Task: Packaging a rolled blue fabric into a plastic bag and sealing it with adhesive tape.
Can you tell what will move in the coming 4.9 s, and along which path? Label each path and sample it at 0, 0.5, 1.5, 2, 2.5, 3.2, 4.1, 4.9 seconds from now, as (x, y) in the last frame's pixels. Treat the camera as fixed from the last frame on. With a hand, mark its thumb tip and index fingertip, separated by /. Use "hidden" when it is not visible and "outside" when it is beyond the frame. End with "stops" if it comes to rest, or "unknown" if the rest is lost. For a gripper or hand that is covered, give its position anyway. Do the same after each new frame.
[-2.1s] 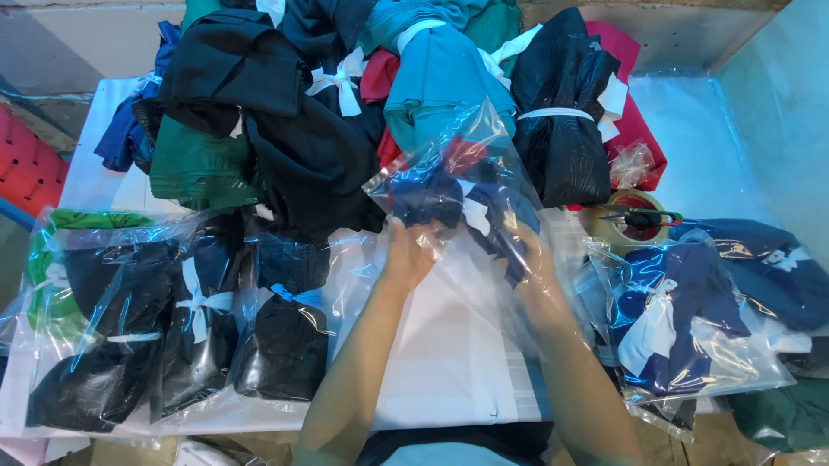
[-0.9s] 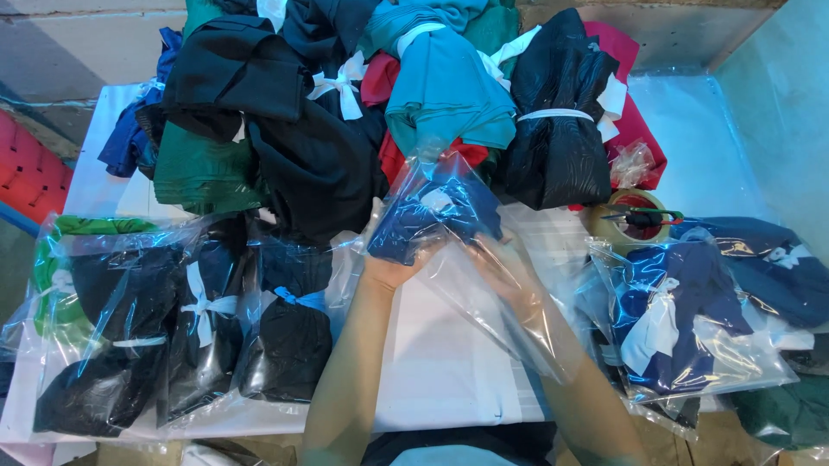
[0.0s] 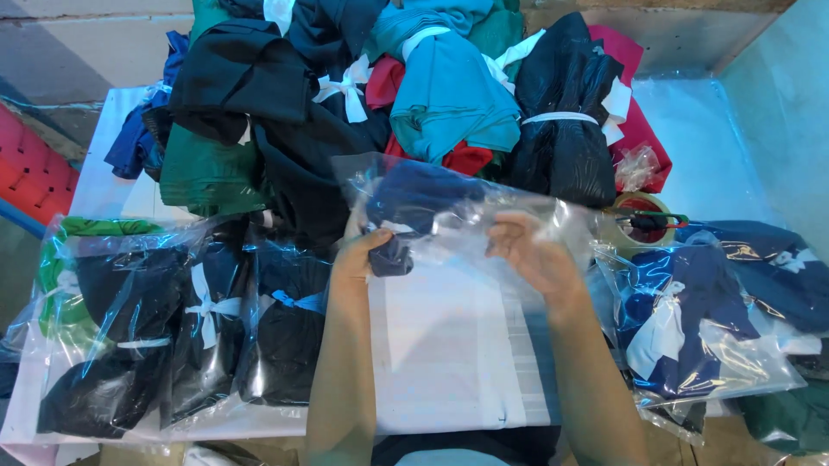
rolled navy fabric with white tie: (408, 214) (447, 207) (447, 224) (443, 246) (444, 247) (446, 258) (440, 270) (457, 267)
clear plastic bag: (466, 220) (510, 192) (453, 139) (445, 162) (441, 167) (456, 197) (448, 243) (457, 257)
left hand: (395, 227)/(375, 181) (440, 224)/(408, 180) (436, 226)/(417, 198) (419, 217)/(414, 209) (410, 212)/(400, 191) (405, 203)/(408, 182) (400, 202)/(402, 201) (407, 227)/(416, 213)
right hand: (535, 238)/(493, 213) (446, 248)/(474, 201) (468, 232)/(478, 238) (484, 224)/(479, 232) (502, 213)/(491, 214) (484, 210)/(475, 205) (491, 213)/(486, 203) (497, 218)/(494, 213)

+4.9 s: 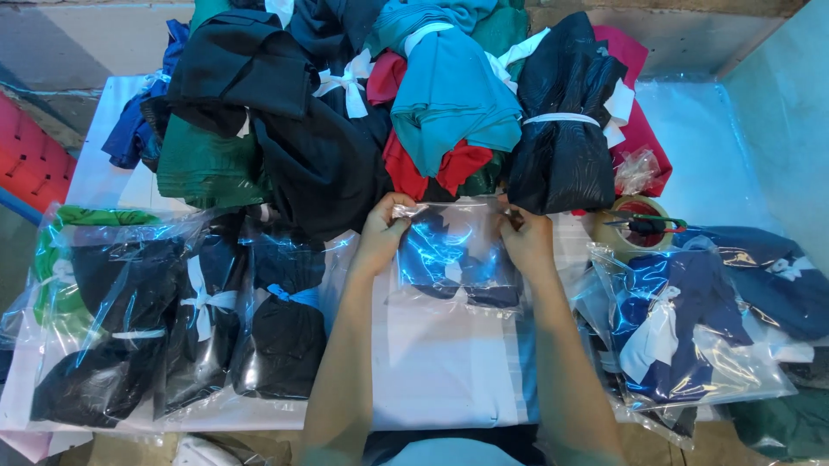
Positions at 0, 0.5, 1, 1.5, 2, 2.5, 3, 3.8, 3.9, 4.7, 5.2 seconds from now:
rolled navy fabric with white tie: (456, 263) (455, 254) (470, 265) (470, 265) (470, 265) (448, 264) (460, 282) (453, 277) (451, 280) (457, 280) (450, 272)
clear plastic bag: (456, 252) (458, 243) (468, 250) (468, 248) (478, 240) (448, 248) (457, 241) (454, 243) (454, 244) (456, 244) (453, 252)
left hand: (407, 221)/(416, 207) (426, 208)/(421, 188) (404, 204)/(413, 190) (400, 202)/(411, 189) (407, 199)/(419, 181) (472, 302)/(454, 309) (457, 274)/(456, 263) (453, 251)/(447, 227) (451, 253)/(447, 232) (454, 250)/(451, 227) (442, 227)/(434, 209)
right hand: (497, 214)/(494, 209) (482, 212)/(490, 211) (402, 308)/(430, 321) (461, 303)/(466, 334) (484, 284)/(478, 283) (466, 243)/(460, 216) (472, 216)/(505, 204) (448, 247)/(451, 239) (442, 245)/(446, 248) (449, 247)/(451, 237) (451, 227)/(463, 221)

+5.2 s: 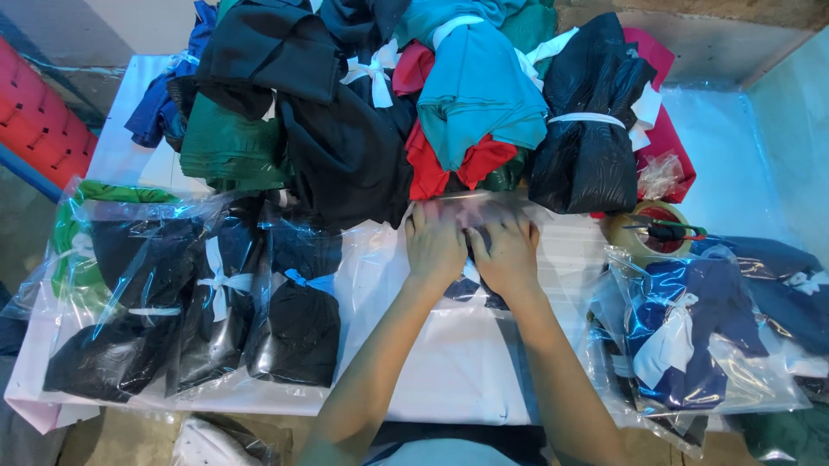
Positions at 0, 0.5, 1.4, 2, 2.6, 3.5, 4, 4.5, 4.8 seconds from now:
small green-handled thread snips: (667, 230) (667, 230) (667, 230) (667, 230) (667, 230) (639, 227) (635, 224) (657, 229) (686, 225)
left hand: (460, 227)/(452, 209) (455, 231)/(457, 208) (435, 218)/(454, 213) (456, 243)/(459, 227) (474, 231)/(483, 218) (467, 229)/(479, 226) stops
right hand: (469, 228)/(481, 223) (462, 232)/(463, 214) (484, 231)/(488, 221) (472, 234)/(486, 213) (480, 232)/(484, 214) (637, 236)/(641, 220) (636, 231)/(634, 230) (667, 235)/(653, 232) (688, 224)/(675, 219)

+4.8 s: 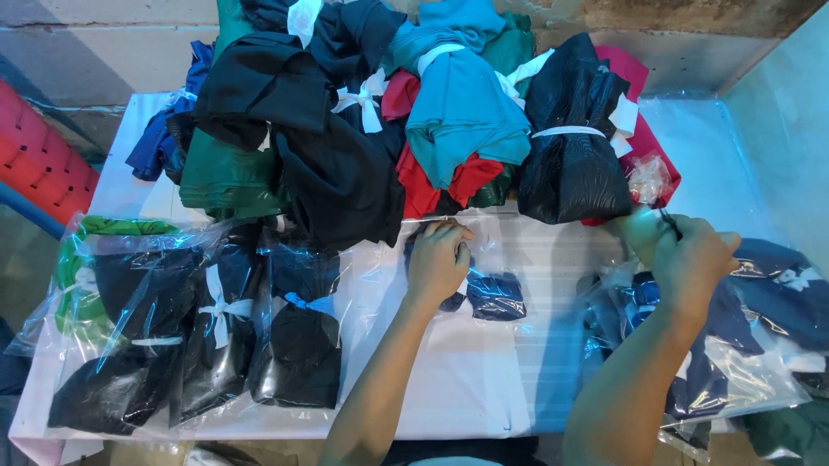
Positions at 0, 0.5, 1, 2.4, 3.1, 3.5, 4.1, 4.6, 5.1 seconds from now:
roll of clear adhesive tape: (644, 233) (621, 210) (464, 224) (494, 192) (501, 193) (477, 187) (486, 190) (494, 192) (494, 192)
small green-handled thread snips: (671, 225) (691, 203) (546, 222) (596, 228) stops
left hand: (461, 242)/(472, 238) (485, 242)/(478, 217) (487, 261)/(446, 206) (489, 210)/(485, 199) (501, 229)/(496, 215) (482, 209)/(472, 203) (506, 237)/(489, 221) (519, 245)/(498, 222) (516, 246)/(496, 222)
right hand: (672, 224)/(660, 220) (683, 208)/(673, 201) (537, 220)/(523, 226) (503, 197)/(495, 164) (514, 189)/(500, 172) (500, 204)/(481, 194) (514, 209)/(504, 212) (516, 219)/(504, 207) (514, 211)/(500, 186)

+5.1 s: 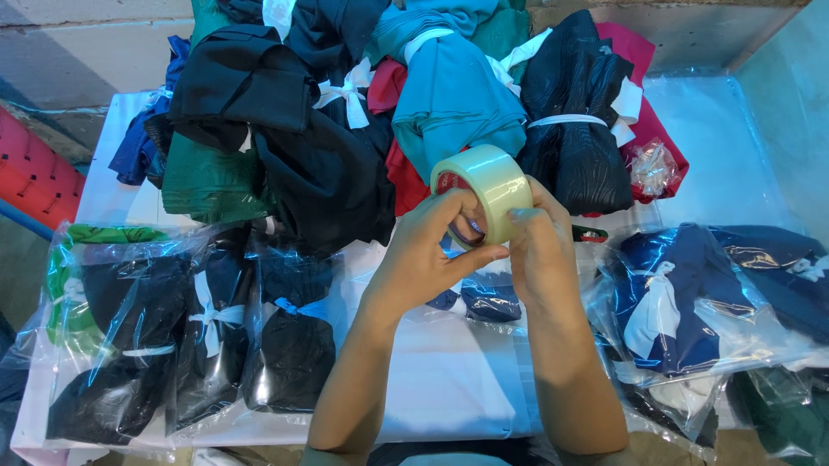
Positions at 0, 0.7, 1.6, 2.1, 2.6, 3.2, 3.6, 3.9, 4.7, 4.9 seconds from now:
left hand: (504, 254)/(482, 229) (496, 252)/(477, 224) (485, 253)/(472, 224) (482, 251)/(467, 222) (480, 253)/(465, 224) (488, 251)/(470, 227) (488, 257)/(470, 230) stops
right hand: (502, 215)/(487, 187) (494, 214)/(484, 182) (506, 212)/(479, 200) (495, 206)/(486, 221) (509, 223)/(488, 226) (508, 213)/(482, 213) (510, 215)/(482, 211) (507, 217)/(485, 212) (506, 214)/(482, 202) (502, 220)/(482, 203)

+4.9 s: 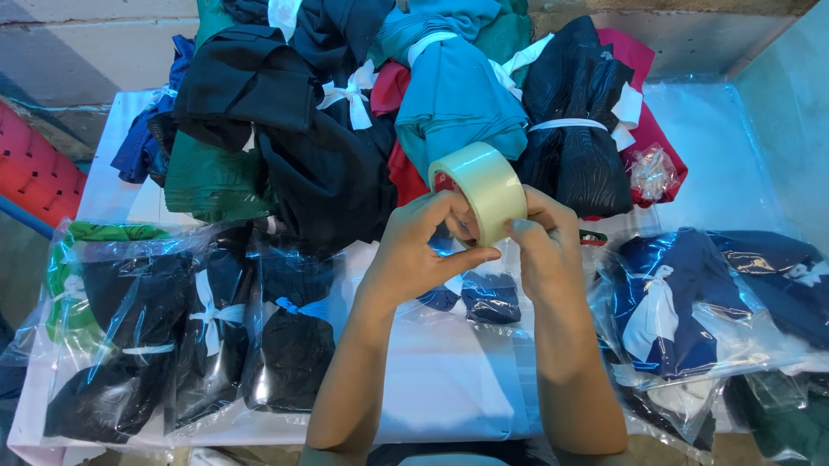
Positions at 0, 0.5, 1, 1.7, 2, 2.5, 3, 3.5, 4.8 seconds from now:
left hand: (496, 257)/(475, 228) (506, 255)/(485, 227) (499, 251)/(477, 227) (502, 259)/(481, 234) (493, 261)/(471, 235) (479, 259)/(457, 237) (481, 263)/(456, 239) (483, 267)/(460, 239) (485, 266)/(464, 241)
right hand: (504, 221)/(484, 205) (507, 221)/(492, 199) (499, 230)/(488, 198) (516, 224)/(489, 206) (508, 227)/(486, 211) (513, 232)/(488, 233) (509, 231)/(489, 240) stops

